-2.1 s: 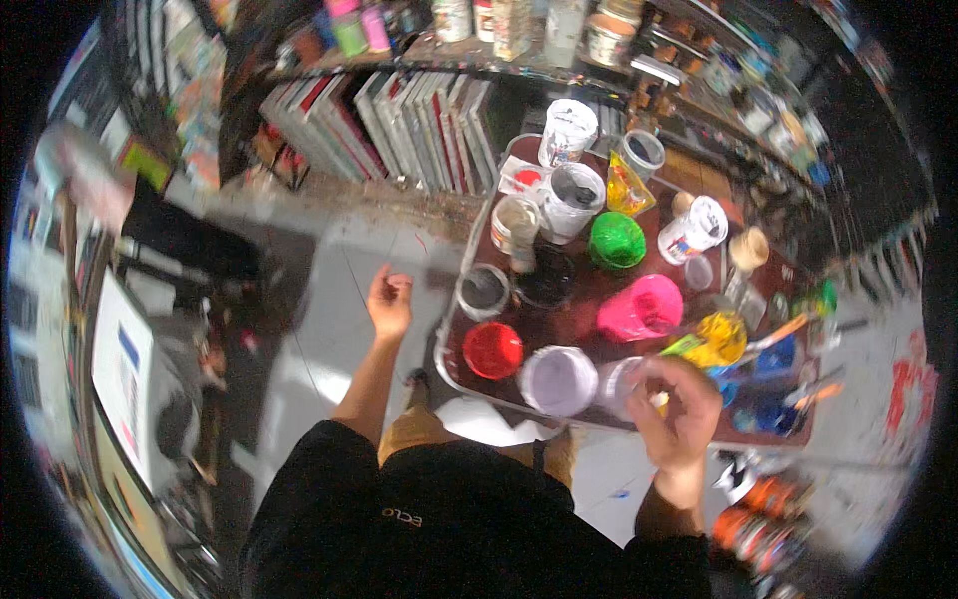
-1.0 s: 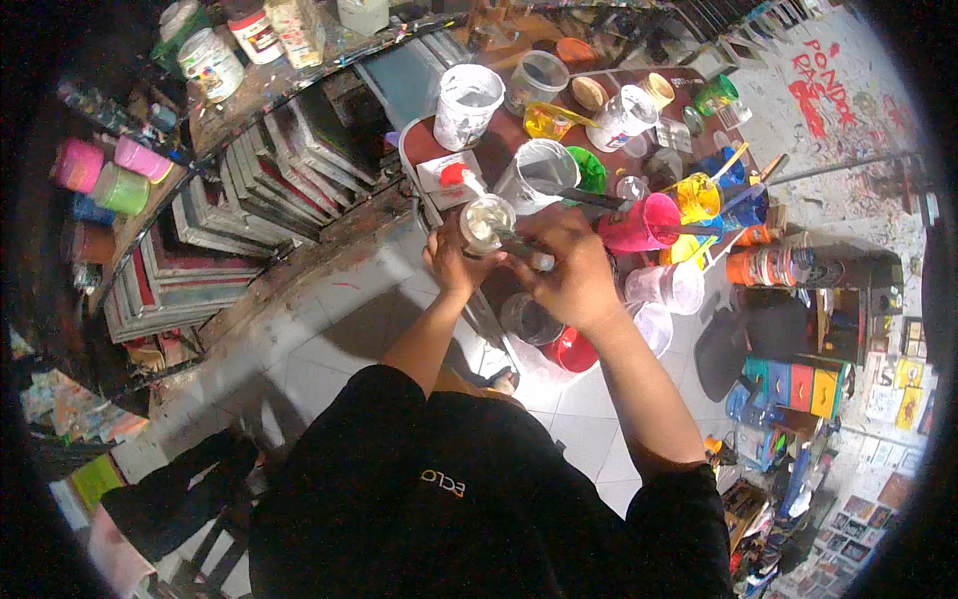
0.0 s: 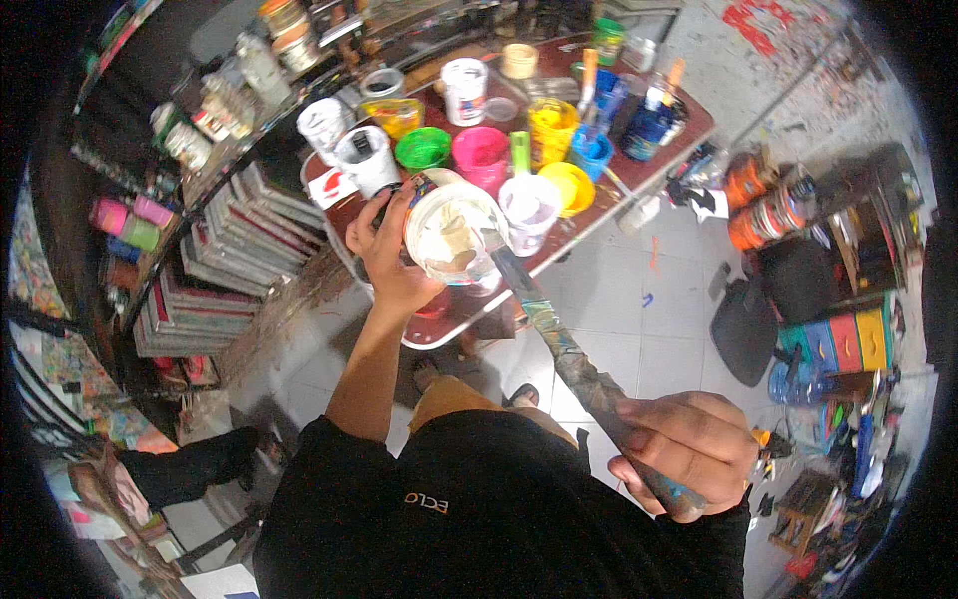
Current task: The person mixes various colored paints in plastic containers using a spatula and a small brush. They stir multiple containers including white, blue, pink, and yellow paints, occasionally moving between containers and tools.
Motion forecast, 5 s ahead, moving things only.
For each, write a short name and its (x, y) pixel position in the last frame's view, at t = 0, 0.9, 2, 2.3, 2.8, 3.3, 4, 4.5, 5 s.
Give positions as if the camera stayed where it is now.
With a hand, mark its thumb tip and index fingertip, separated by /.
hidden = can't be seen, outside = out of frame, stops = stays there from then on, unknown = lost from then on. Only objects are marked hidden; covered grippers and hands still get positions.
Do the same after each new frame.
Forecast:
plastic cup of white paint: (454, 232) (731, 206) (781, 126) (786, 121) (786, 120) (789, 125) (739, 123) (694, 96) (693, 84)
long paint-stained metal spatula: (576, 367) (848, 284) (870, 142) (872, 138) (878, 137) (880, 136) (791, 88) (694, 56) (678, 39)
left hand: (463, 250)/(409, 190) (716, 217)/(710, 164) (770, 145)/(764, 102) (772, 138)/(769, 99) (772, 136)/(768, 97) (774, 139)/(768, 101) (736, 150)/(720, 119) (697, 113)/(675, 103) (696, 100)/(672, 95)
right hand: (607, 463)/(636, 445) (826, 340)/(835, 329) (871, 189)/(872, 180) (859, 175)/(863, 167) (865, 167)/(868, 163) (865, 168)/(867, 160) (778, 83)/(773, 85) (735, 67)/(728, 63) (723, 94)/(709, 80)

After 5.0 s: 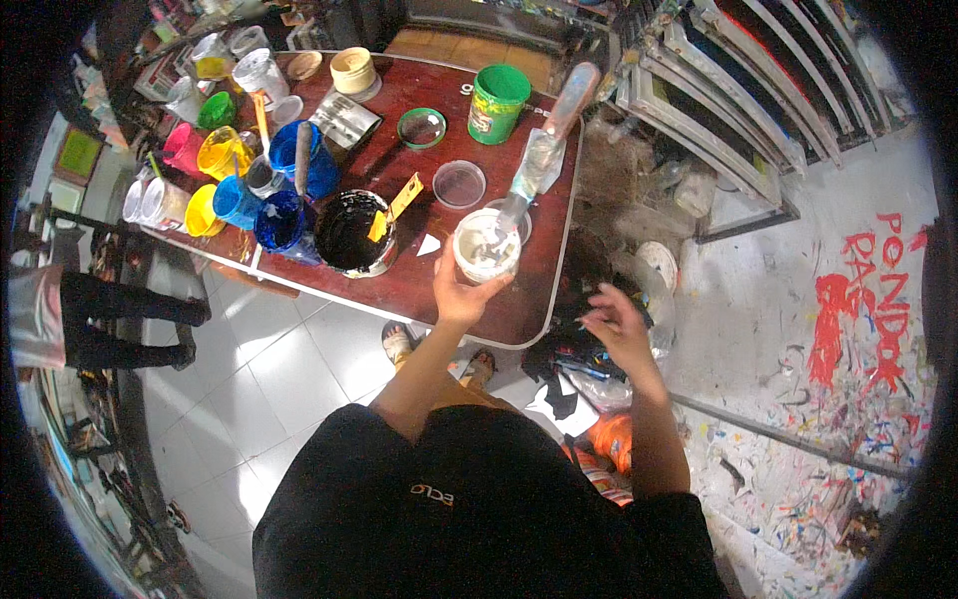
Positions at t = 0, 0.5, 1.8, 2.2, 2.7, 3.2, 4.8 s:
plastic cup of white paint: (486, 246) (504, 240) (379, 160) (374, 156) stops
long paint-stained metal spatula: (542, 153) (602, 136) (458, 131) (455, 124) (427, 100) stops
aluminum squeegee with orange blade: (344, 123) (344, 123) (344, 123) (344, 123) (344, 123) (346, 124) (554, 361)
left hand: (506, 279)/(463, 233) (516, 289)/(466, 201) (214, 268)/(188, 260) (232, 266)/(202, 257) (218, 244)/(212, 236) (192, 246)/(192, 237) (587, 436)/(586, 375)
right hand: (586, 323)/(601, 285) (506, 283)/(517, 212) (385, 198)/(407, 157) (392, 193)/(409, 151) (474, 171)/(472, 167) (366, 137)/(381, 121) (577, 438)/(595, 445)

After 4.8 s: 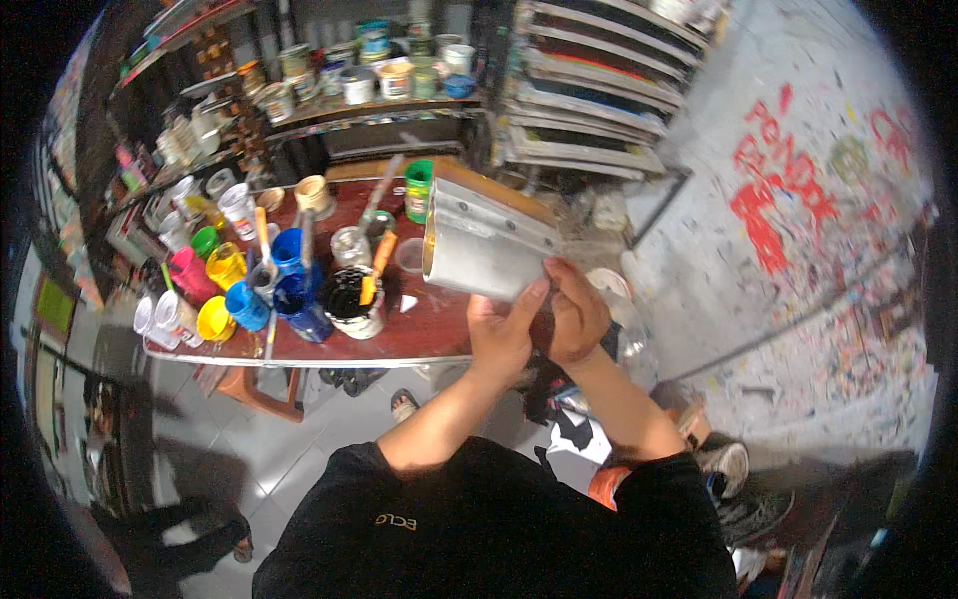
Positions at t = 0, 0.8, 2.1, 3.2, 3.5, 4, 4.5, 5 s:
aluminum squeegee with orange blade: (488, 235) (634, 358) (558, 353) (442, 381) (418, 399) (519, 368) (527, 367) (531, 368)
left hand: (540, 290)/(521, 261) (609, 380)/(619, 349) (519, 368)/(529, 345) (430, 391)/(419, 377) (398, 401)/(401, 391) (503, 361)/(503, 355) (530, 360)/(522, 358) (529, 361)/(519, 353)
right hand: (536, 297)/(551, 297) (627, 399)/(656, 377) (610, 367)/(621, 349) (560, 388)/(556, 385) (547, 408)/(544, 409) (629, 426)/(626, 423) (590, 370)/(595, 368) (613, 369)/(617, 367)

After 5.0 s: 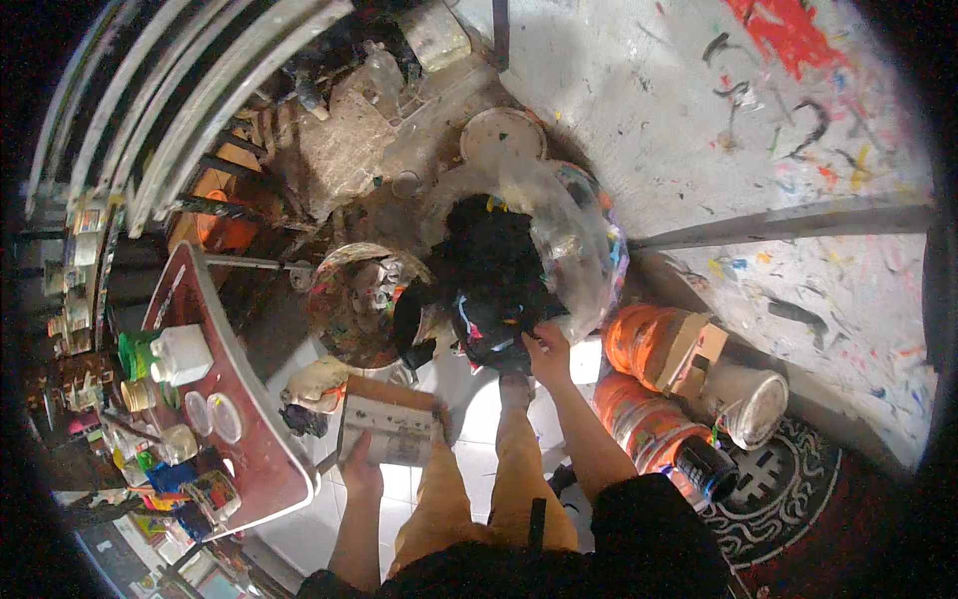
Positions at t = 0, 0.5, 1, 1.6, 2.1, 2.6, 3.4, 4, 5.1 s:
aluminum squeegee with orange blade: (388, 422) (314, 491) (269, 595) outside outside (333, 590) (218, 567) outside (325, 444)
black cloth rag: (512, 347) outside outside outside outside (434, 539) (520, 519) hidden (499, 403)
left hand: (367, 439)/(358, 422) (245, 484)/(248, 435) (218, 589)/(196, 540) outside outside/(226, 574) (286, 589)/(267, 550) (195, 579)/(171, 530) outside/(158, 554) (305, 461)/(313, 432)
right hand: (523, 339)/(529, 329) outside/(502, 598) outside outside outside (423, 571)/(402, 571) (550, 486)/(540, 467) outside (558, 405)/(554, 393)

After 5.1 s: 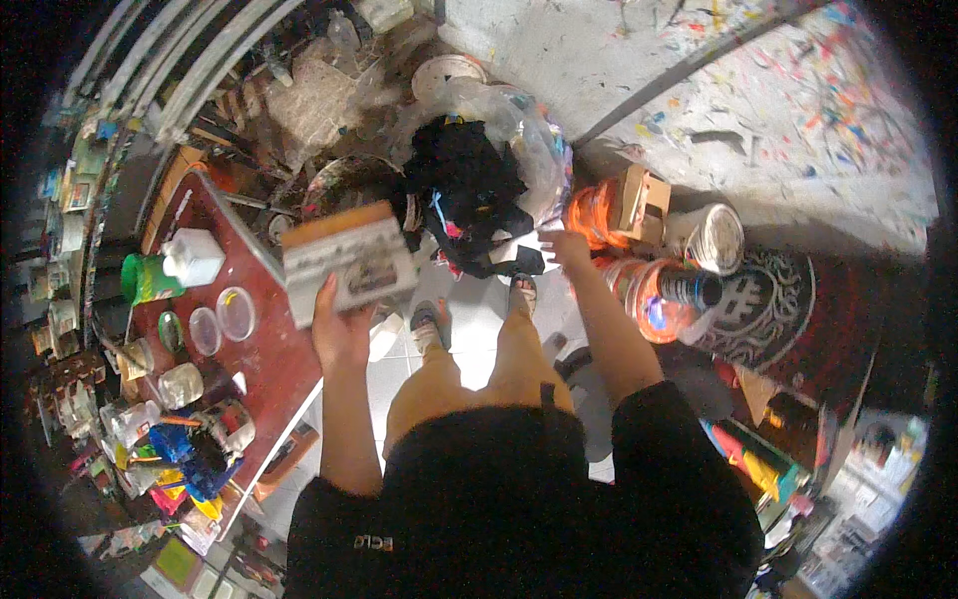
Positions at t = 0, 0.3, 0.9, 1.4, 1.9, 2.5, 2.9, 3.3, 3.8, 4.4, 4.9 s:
aluminum squeegee with orange blade: (349, 264) (391, 269) (417, 205) (333, 169) (340, 134) (532, 160) hidden hidden hidden hidden hidden
black cloth rag: (486, 258) (501, 247) (511, 182) (522, 173) (534, 128) hidden hidden hidden hidden hidden hidden
left hand: (332, 279)/(336, 263) (371, 306)/(372, 297) (405, 234)/(409, 212) (322, 225)/(298, 193) (292, 243)/(284, 183) (478, 243)/(474, 175) (617, 145)/(610, 51) (794, 154)/(800, 105) (795, 174)/(797, 130) (494, 232)/(489, 231) (507, 331)/(500, 328)
right hand: (538, 244)/(531, 238) (509, 232)/(517, 245) (520, 237)/(517, 209) (498, 242)/(495, 201) (516, 144)/(522, 105) (628, 212)/(615, 176) unknown

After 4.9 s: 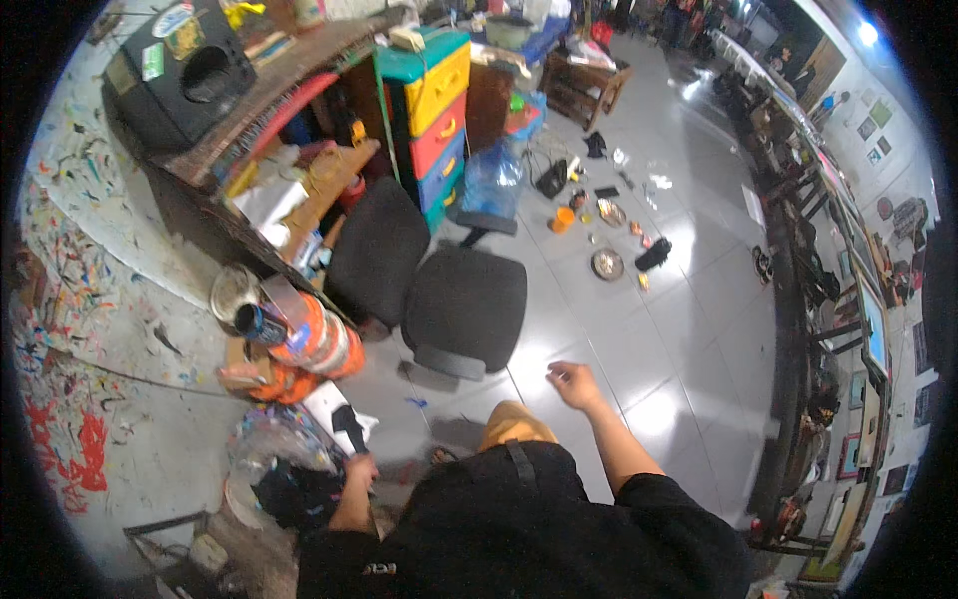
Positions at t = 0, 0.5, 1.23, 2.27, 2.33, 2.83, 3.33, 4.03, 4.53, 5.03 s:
left hand: (374, 451)/(376, 456) (510, 388)/(501, 385) (681, 263)/(673, 261) (715, 147)/(707, 147) (718, 130)/(711, 133) (685, 142)/(682, 147) (667, 63)/(663, 63) (643, 72)/(642, 73) outside outside
right hand: (553, 378)/(555, 369) (697, 385)/(696, 384) (763, 385)/(753, 390) (768, 204)/(768, 207) (773, 212)/(773, 215) (736, 136)/(736, 138) (716, 101)/(716, 103) (673, 48)/(672, 49) (651, 13)/(650, 13) outside

